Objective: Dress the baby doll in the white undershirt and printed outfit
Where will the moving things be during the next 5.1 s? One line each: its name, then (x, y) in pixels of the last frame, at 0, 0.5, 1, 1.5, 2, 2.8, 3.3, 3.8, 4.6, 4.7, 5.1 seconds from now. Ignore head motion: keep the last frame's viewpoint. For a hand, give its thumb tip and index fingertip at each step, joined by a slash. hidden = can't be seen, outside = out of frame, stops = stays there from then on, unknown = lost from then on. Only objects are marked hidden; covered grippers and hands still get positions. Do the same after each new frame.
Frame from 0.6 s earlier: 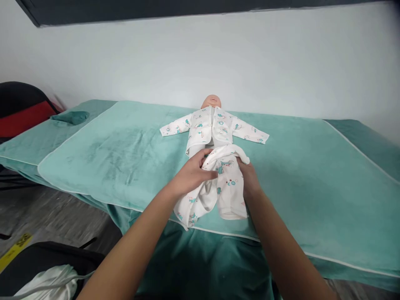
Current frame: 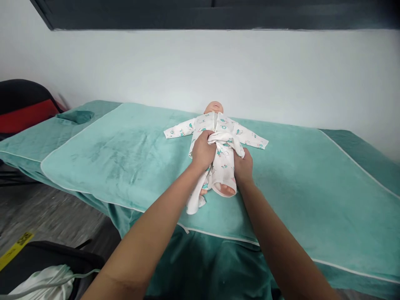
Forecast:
white printed baby pants: (219, 165) (209, 169) (205, 167) (210, 163) (210, 162) (206, 160) (210, 159) (211, 158) (212, 159) (213, 159) (215, 173)
left hand: (213, 145)/(216, 137) (210, 147)/(208, 145) (207, 146)/(202, 146) (214, 151)/(211, 147) (204, 142)/(201, 136) (207, 135)/(206, 138) (207, 144)/(208, 141) (213, 145)/(211, 148) (211, 147)/(210, 149) (212, 151)/(210, 149) (207, 163)/(204, 163)
right hand: (232, 149)/(232, 150) (232, 155)/(233, 148) (202, 143)/(211, 146) (224, 134)/(226, 135) (211, 153)/(211, 147) (212, 156)/(205, 147) (215, 139)/(209, 136) (212, 143)/(207, 138) (210, 144)/(205, 138) (209, 143)/(204, 137) (204, 160)/(201, 158)

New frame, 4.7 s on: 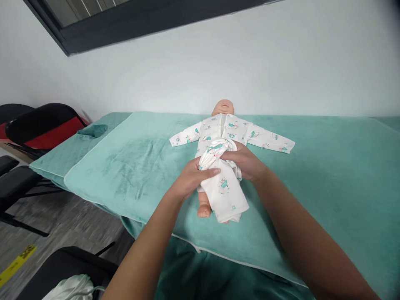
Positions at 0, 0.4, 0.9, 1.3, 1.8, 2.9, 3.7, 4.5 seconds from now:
white printed baby pants: (222, 177) (225, 194) (219, 213) (217, 213) (209, 197) (207, 180) (210, 185) (210, 185)
white printed baby shirt: (224, 128) (224, 128) (224, 128) (224, 128) (224, 128) (224, 128) (217, 134) (229, 141)
left hand: (220, 167)/(219, 162) (213, 183)/(212, 179) (197, 222)/(194, 215) (193, 215)/(196, 210) (190, 188)/(191, 183) (194, 161)/(193, 154) (202, 157)/(202, 149) (182, 153)/(180, 151)
right hand: (217, 155)/(211, 146) (211, 176)/(208, 172) (211, 194)/(215, 190) (210, 194)/(216, 191) (204, 191)/(210, 185) (212, 165)/(207, 164) (218, 151)/(222, 145) unknown

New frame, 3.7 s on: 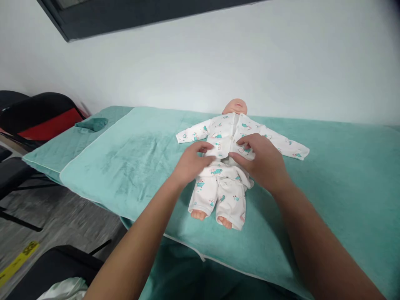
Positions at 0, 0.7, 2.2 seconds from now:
white printed baby pants: (220, 190) (220, 190) (225, 176)
white printed baby shirt: (234, 135) (240, 144) (228, 126)
left hand: (213, 159)/(213, 150) (190, 153)/(187, 151) (212, 132)/(212, 133)

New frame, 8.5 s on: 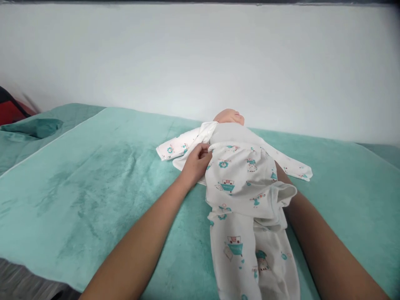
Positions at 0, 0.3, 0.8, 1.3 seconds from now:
white printed baby pants: (249, 212) (242, 212) (240, 214) (234, 199)
left hand: (216, 153)/(215, 152) (211, 150)/(211, 151) (218, 150)/(206, 154) (203, 142)/(199, 144)
right hand: (250, 171)/(251, 161) (262, 160)/(261, 157) (253, 160)/(257, 160) (235, 132)/(241, 134)

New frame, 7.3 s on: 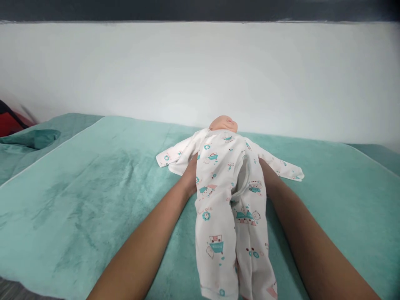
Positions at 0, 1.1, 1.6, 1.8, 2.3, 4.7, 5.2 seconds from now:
white printed baby pants: (233, 204) (225, 199) (223, 203) (221, 204) (225, 206) (223, 195) (222, 200)
baby doll: (227, 158) (221, 158) (221, 158) (221, 158) (223, 166) (225, 169) (224, 171)
left hand: (213, 157)/(217, 154) (201, 146)/(202, 147) (196, 145)/(200, 143) (196, 149)/(198, 146) (201, 192)/(202, 188) (195, 189)/(197, 182) (187, 202)/(192, 200)
right hand: (238, 168)/(235, 162) (230, 137)/(232, 139) (236, 140)/(234, 136) (249, 160)/(245, 156) (245, 197)/(241, 200) (238, 206)/(236, 194) (272, 233)/(245, 222)

